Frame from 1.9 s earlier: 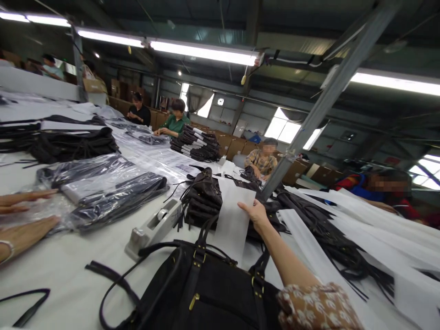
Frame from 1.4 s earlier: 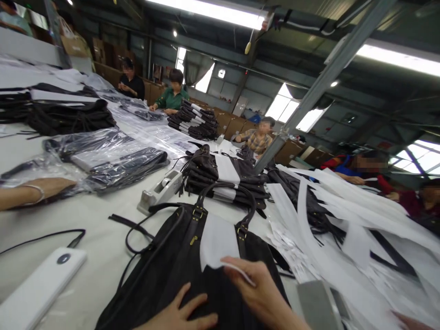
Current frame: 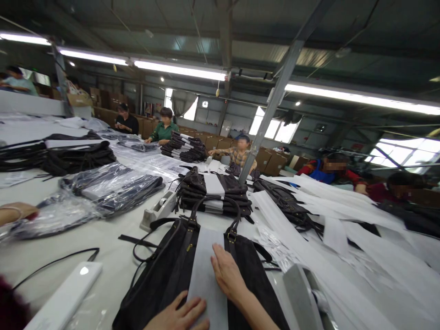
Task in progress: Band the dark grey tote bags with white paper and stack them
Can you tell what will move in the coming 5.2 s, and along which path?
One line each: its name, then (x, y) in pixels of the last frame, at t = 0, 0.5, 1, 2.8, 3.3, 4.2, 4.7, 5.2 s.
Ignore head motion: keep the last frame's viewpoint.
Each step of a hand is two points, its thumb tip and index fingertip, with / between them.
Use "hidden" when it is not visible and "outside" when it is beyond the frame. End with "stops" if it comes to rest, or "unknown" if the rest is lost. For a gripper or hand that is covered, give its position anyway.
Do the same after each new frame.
white paper band: (208, 275) (208, 264) (206, 269) (208, 292) (203, 286) (206, 276) (204, 280) (203, 279)
right hand: (213, 259)/(212, 246) (204, 238)/(205, 231) (205, 246)/(205, 238) outside (215, 307)/(213, 322) (199, 284)/(197, 266) (223, 279)/(221, 260) unknown

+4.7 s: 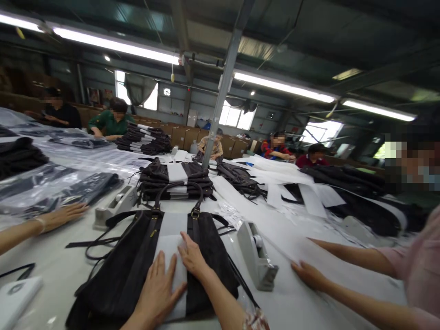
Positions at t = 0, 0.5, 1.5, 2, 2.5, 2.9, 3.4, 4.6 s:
white paper band: (172, 252) (172, 253) (171, 255) (172, 251) (171, 240) (172, 238) (172, 248) (173, 251)
piece of clear tape: hidden hidden (282, 297) (207, 265) (161, 231) (165, 227) hidden hidden

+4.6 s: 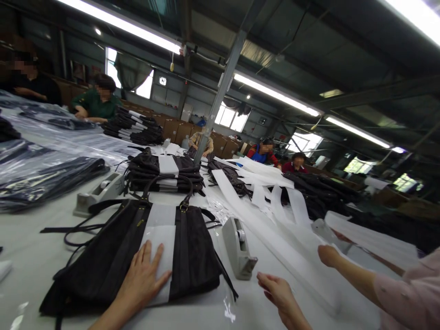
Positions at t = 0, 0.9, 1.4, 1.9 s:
white paper band: (159, 240) (159, 237) (158, 234) (158, 231)
piece of clear tape: (256, 271) (197, 242) (167, 227) (168, 225)
right hand: (255, 271)/(256, 279) (234, 253)/(235, 263) (173, 223)/(170, 226) (166, 222)/(169, 213)

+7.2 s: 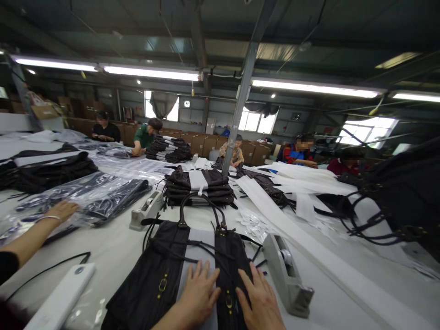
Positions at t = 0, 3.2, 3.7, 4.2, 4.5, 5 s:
bundle of dark grey tote bags: (192, 280) (201, 260) stops
white barcode hang tag: hidden (237, 215) (209, 250) (208, 252) (210, 253) (197, 249)
right hand: (239, 287)/(240, 269) (234, 205)/(234, 210) (198, 231)/(199, 234) (191, 229)/(190, 232) (191, 225)/(191, 232) (192, 216)/(195, 219)

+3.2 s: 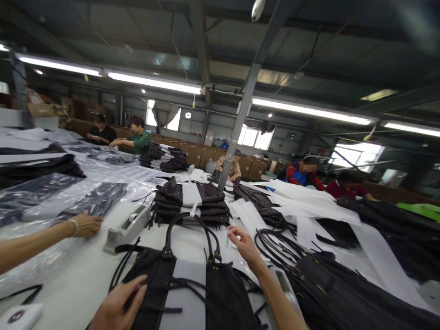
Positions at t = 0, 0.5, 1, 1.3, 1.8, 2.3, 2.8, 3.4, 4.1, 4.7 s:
white barcode hang tag: (232, 246) (193, 300) (191, 300) (194, 300) (179, 291) (179, 296) (178, 294) (176, 289) (167, 267) (163, 263)
right hand: (228, 232)/(229, 238) (181, 271)/(183, 272) (174, 265)/(172, 268) (175, 258)/(173, 268) (177, 243)/(181, 247) (176, 252)/(177, 259) (173, 250)/(170, 257) (166, 246)/(163, 253) (161, 238)/(160, 242) (161, 235)/(163, 240)

